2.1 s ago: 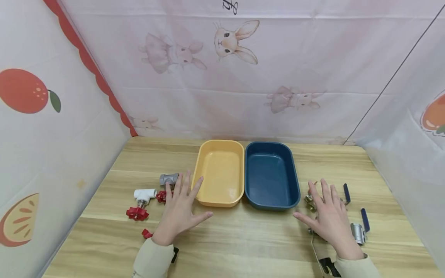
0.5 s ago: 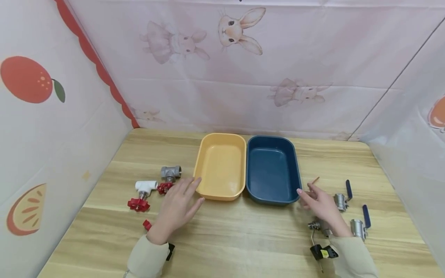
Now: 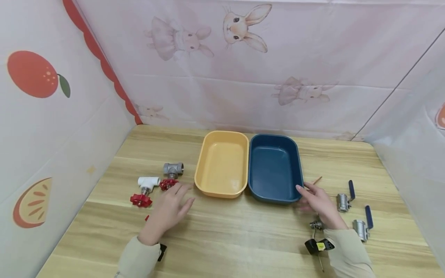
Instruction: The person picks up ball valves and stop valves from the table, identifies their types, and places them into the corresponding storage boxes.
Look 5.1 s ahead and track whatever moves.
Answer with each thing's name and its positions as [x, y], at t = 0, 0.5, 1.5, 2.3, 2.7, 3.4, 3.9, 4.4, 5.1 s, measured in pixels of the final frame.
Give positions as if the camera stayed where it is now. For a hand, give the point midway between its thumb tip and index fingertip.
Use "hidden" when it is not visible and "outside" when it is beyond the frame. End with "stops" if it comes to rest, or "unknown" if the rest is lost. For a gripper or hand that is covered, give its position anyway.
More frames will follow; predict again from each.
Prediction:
left hand: [190, 192] [176, 182] [166, 156] [161, 154] [159, 156] [163, 165] [166, 167] [167, 165] [169, 163]

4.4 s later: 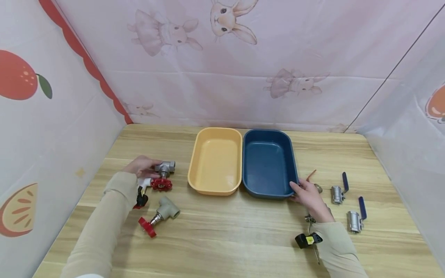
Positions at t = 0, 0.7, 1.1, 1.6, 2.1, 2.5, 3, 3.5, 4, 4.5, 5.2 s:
metal stop valve with red handwheel: [163, 174] [165, 173] [166, 173] [166, 173] [165, 169] [162, 162] [167, 158] [179, 151] [193, 148] [205, 142] [220, 137]
left hand: [159, 164] [162, 162] [161, 160] [159, 160] [157, 157] [157, 151] [160, 146] [174, 138] [189, 134] [200, 129] [215, 124]

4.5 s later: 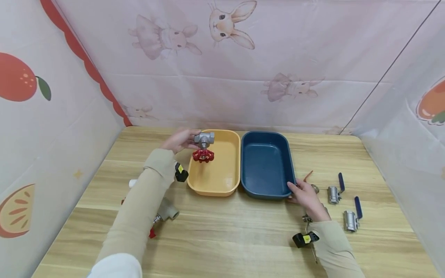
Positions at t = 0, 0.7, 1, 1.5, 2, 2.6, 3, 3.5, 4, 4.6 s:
metal stop valve with red handwheel: [204, 145] [219, 140] [223, 143] [225, 146] [226, 148] stops
left hand: [199, 132] [214, 128] [219, 131] [220, 134] [222, 136] [222, 139] [222, 140] [221, 141] [220, 142] [218, 145]
right hand: [285, 180] [284, 179] [285, 180] [285, 181] [285, 181] [285, 184] stops

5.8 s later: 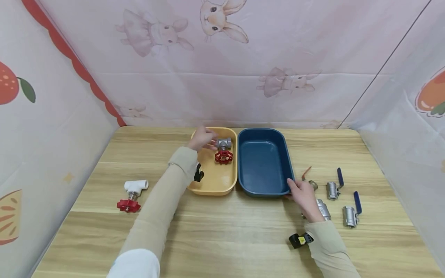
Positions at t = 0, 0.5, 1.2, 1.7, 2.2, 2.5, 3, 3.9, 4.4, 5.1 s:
left hand: [215, 137] [211, 135] [209, 141] [200, 146] [189, 150] [185, 149] [174, 150] [146, 153] [133, 159] [119, 169]

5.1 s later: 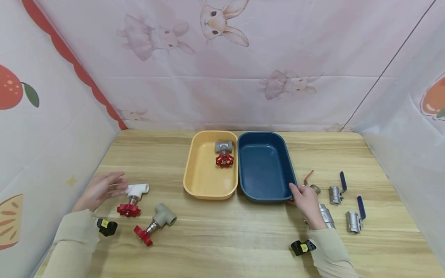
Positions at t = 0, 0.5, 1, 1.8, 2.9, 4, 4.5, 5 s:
white plastic stop valve with red handwheel: [133, 199] [133, 199] [133, 199] [136, 199] [136, 196] [139, 184] [141, 181] [146, 174]
left hand: [120, 173] [122, 178] [126, 182] [131, 187] [129, 184] [133, 173] [135, 168] [140, 163]

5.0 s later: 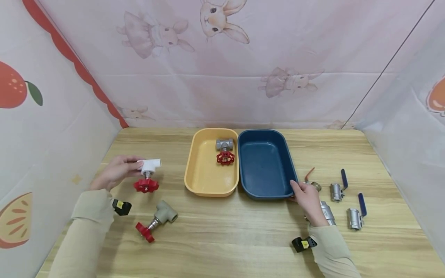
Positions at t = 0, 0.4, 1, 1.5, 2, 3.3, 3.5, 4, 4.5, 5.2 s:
white plastic stop valve with red handwheel: [147, 174] [155, 170] [168, 162] [181, 158] [191, 155] [207, 152] [209, 153] [209, 157] stops
left hand: [141, 161] [149, 157] [162, 149] [175, 146] [185, 143] [202, 141] [203, 143] [204, 146] [204, 150] [201, 148]

